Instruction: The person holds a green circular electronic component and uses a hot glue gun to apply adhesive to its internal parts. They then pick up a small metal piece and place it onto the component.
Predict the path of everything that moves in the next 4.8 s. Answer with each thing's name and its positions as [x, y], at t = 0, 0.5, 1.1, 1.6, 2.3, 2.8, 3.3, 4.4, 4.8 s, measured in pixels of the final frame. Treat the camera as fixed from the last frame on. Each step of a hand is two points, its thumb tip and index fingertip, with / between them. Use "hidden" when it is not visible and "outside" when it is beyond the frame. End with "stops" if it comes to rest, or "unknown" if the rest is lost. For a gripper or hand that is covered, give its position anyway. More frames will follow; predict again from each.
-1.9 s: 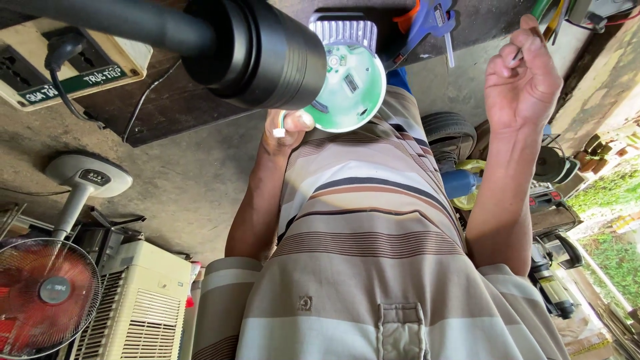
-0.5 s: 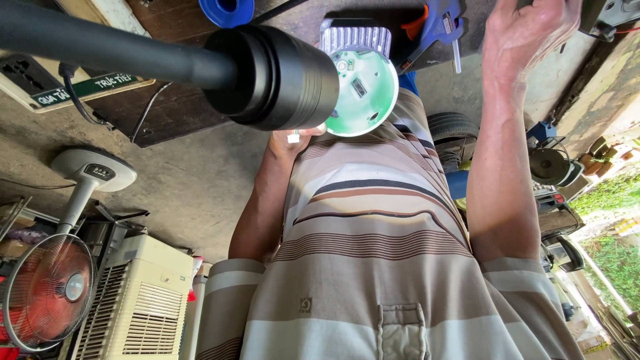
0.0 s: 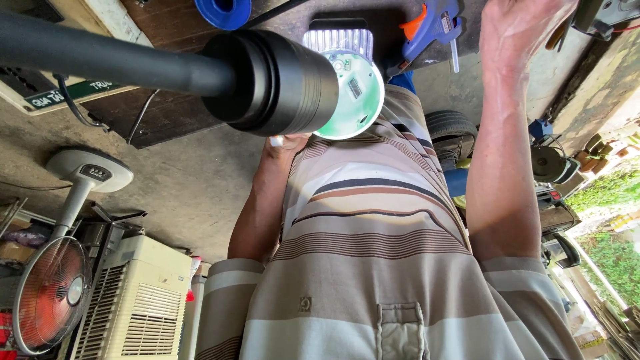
green round lamp housing with wires: [350, 93] [361, 91] [355, 107] [360, 108] [348, 99] [346, 98] [345, 101] [344, 100] [350, 89]
blue hot glue gun: [437, 22] [437, 22] [437, 22] [437, 22] [437, 22] [437, 22] [433, 24] [480, 43] [451, 114]
left hand: [308, 121]/[312, 107] [314, 121]/[317, 105] [322, 141]/[322, 106] [292, 125]/[310, 82] [299, 117]/[294, 71] [298, 113]/[289, 64] [301, 117]/[294, 79] [302, 119]/[294, 81] [314, 107]/[288, 62]

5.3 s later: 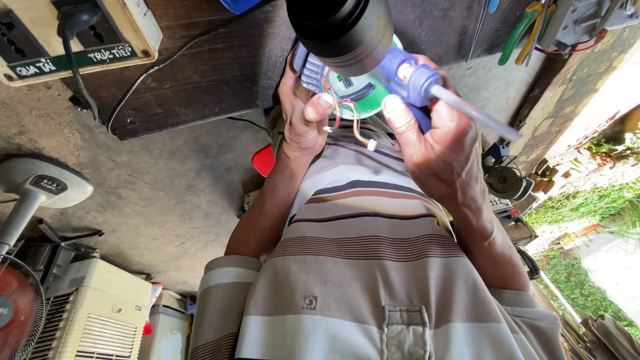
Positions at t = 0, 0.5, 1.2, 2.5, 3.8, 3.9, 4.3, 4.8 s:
green round lamp housing with wires: [350, 85] [347, 82] [359, 78] [359, 65] [357, 71] stops
blue hot glue gun: [405, 80] [397, 82] [407, 88] [394, 37] stops
left hand: [329, 98]/[317, 44] [328, 101]/[302, 40] [348, 102]/[312, 30] [355, 91]/[322, 23] stops
right hand: [391, 106]/[402, 71] [387, 109]/[402, 110] [393, 115]/[412, 124] [376, 63]/[386, 33] [374, 65]/[386, 41] [374, 65]/[386, 41] [374, 64]/[386, 35] [373, 64]/[385, 33]

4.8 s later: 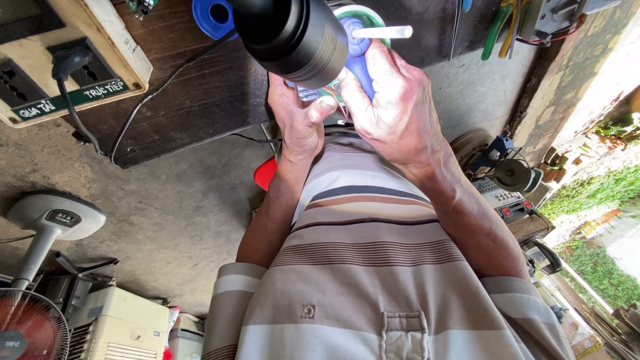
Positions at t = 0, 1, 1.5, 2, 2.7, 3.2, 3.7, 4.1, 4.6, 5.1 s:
green round lamp housing with wires: [335, 82] [334, 83] [332, 86] [332, 87] [334, 85] [334, 86] [333, 88] [344, 75] [355, 64] [335, 88]
blue hot glue gun: [356, 48] [354, 48] [356, 50] [356, 52] [360, 56] [358, 52] [364, 45] [369, 70] [609, 101] [364, 54]
right hand: [349, 74]/[356, 44] [349, 72]/[356, 48] [350, 72]/[356, 46] [348, 74]/[356, 47] [351, 79]/[363, 42] [351, 73]/[356, 53] [355, 66]/[370, 50] [362, 95]/[379, 66] [586, 137]/[535, 156] [357, 76]/[372, 72]

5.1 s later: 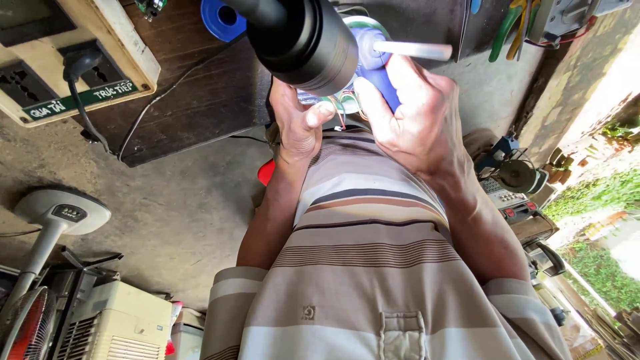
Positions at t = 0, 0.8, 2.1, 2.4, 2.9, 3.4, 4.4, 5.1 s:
blue hot glue gun: [372, 58] [366, 54] [361, 47] stops
left hand: [333, 104]/[305, 40] [337, 103]/[310, 44] [338, 101]/[314, 46] [338, 101]/[314, 46] [340, 102]/[326, 61] [339, 101]/[321, 54] [335, 101]/[316, 49] [337, 99]/[312, 48]
right hand: [365, 80]/[379, 76] [361, 76]/[370, 56] [360, 75]/[369, 49] [360, 74]/[367, 42] [359, 74]/[369, 50] [357, 73]/[370, 48] [358, 72]/[365, 38] [359, 73]/[370, 48]

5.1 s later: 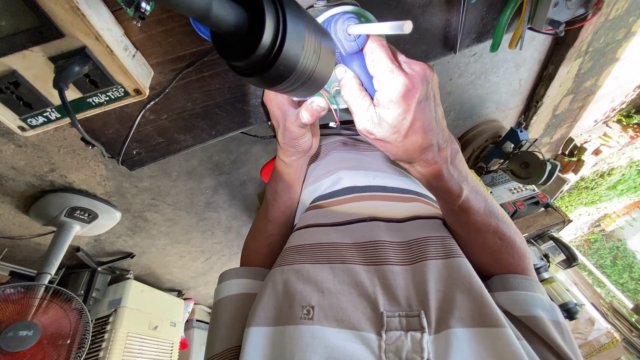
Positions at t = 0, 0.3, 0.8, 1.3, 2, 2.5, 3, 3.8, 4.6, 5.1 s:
green round lamp housing with wires: [333, 83] [331, 83] [332, 82] [332, 81] [329, 79] [331, 80] [333, 80] [346, 56] [343, 98] [354, 104]
blue hot glue gun: [348, 42] [346, 41] [346, 41] [346, 40] [345, 42] [346, 41] [350, 40] [430, 77] [514, 99] [503, 90]
left hand: [327, 97]/[300, 46] [326, 97]/[300, 45] [327, 97]/[299, 44] [327, 96]/[303, 48] [327, 97]/[304, 51] [327, 96]/[304, 50] [326, 96]/[300, 47] [316, 102]/[288, 52] [300, 134]/[295, 106] [319, 141]/[301, 104]
right hand: [347, 70]/[358, 45] [346, 69]/[357, 48] [345, 69]/[357, 50] [346, 70]/[356, 42] [346, 68]/[354, 44] [346, 67]/[353, 38] [348, 66]/[356, 44] [436, 114]/[425, 82] [531, 116]/[486, 106] [517, 107]/[476, 96]

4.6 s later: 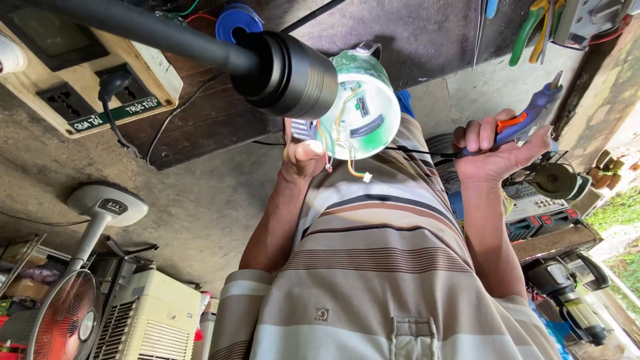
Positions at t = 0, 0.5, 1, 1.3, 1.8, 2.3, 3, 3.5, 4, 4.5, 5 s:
green round lamp housing with wires: [356, 108] [366, 114] [363, 109] [372, 109] [367, 113] [347, 114] [342, 120] [356, 108] [339, 101] [352, 95] [342, 105]
blue hot glue gun: [528, 115] [516, 107] [513, 85] [486, 70] [455, 88] [559, 82] [410, 19] stops
thin metal tweezers: [479, 35] [479, 35] [479, 35] [479, 35] [479, 35] [479, 35] [479, 35] [479, 35] [444, 62] [394, 101] hidden
left hand: [314, 142]/[310, 115] [331, 149]/[315, 113] [341, 148]/[324, 105] [359, 149]/[342, 100] [355, 153]/[321, 85] [314, 153]/[301, 123] [308, 160]/[298, 125] [344, 147]/[315, 88] [309, 142]/[292, 130] [330, 130]/[314, 83] [335, 133]/[303, 74]
right hand: [545, 134]/[499, 121] [530, 124]/[488, 111] [460, 121]/[474, 92] [398, 127]/[451, 64] [395, 98]/[440, 80] [514, 84]/[513, 79] [404, 21]/[391, 55] [387, 114]/[360, 111] [468, 37]/[485, 34] [402, 100]/[404, 98] [357, 91]/[370, 93]

